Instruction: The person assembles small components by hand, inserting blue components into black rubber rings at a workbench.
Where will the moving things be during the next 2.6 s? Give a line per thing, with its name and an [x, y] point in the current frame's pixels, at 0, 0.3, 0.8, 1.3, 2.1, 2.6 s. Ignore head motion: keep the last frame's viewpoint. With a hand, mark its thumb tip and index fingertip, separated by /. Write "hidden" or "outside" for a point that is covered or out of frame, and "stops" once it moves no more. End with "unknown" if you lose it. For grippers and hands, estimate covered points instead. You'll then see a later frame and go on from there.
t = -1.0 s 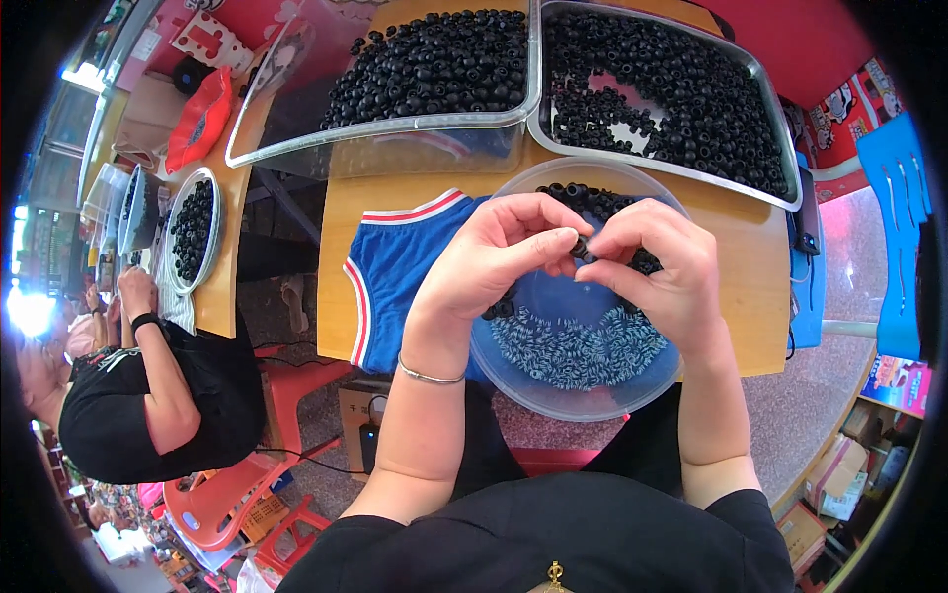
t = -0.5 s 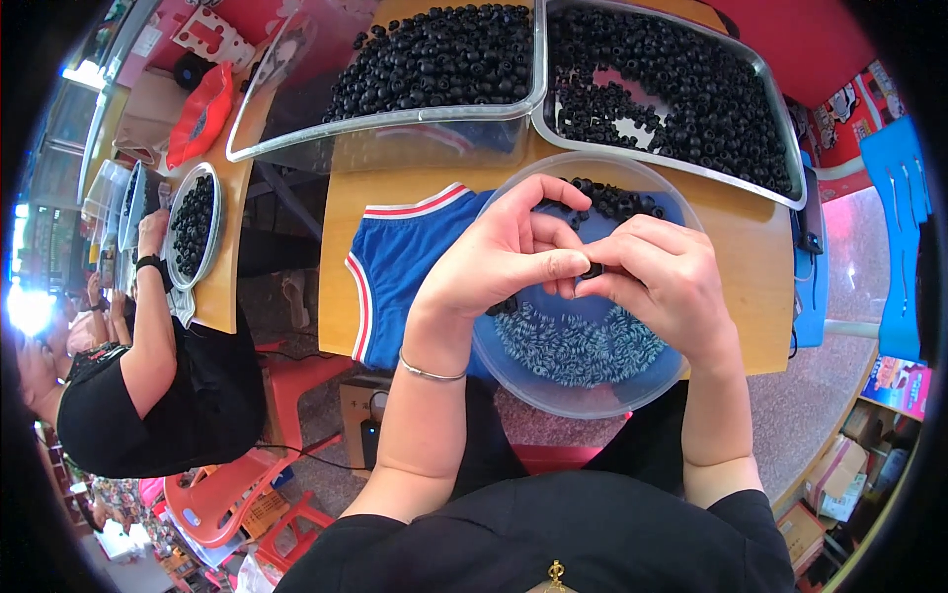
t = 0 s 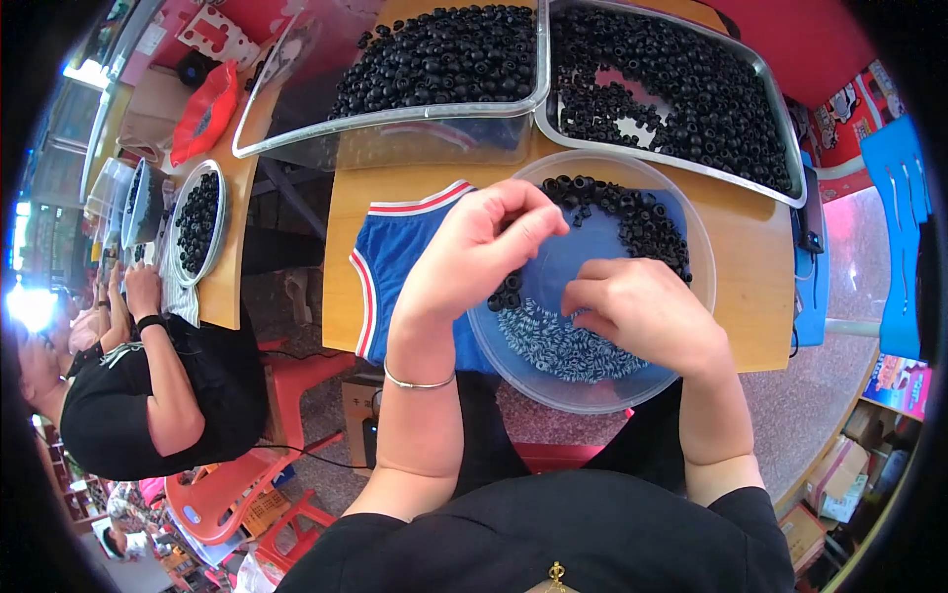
left hand: [553, 209]/[567, 221] [570, 237]/[579, 203] [560, 238]/[565, 208] [587, 238]/[594, 211] [598, 247]/[612, 215] [566, 221]/[584, 200]
right hand: [590, 315]/[590, 305] [598, 308]/[600, 306] [611, 301]/[606, 292] [623, 257]/[621, 241] [617, 242]/[626, 230] [613, 242]/[623, 225]

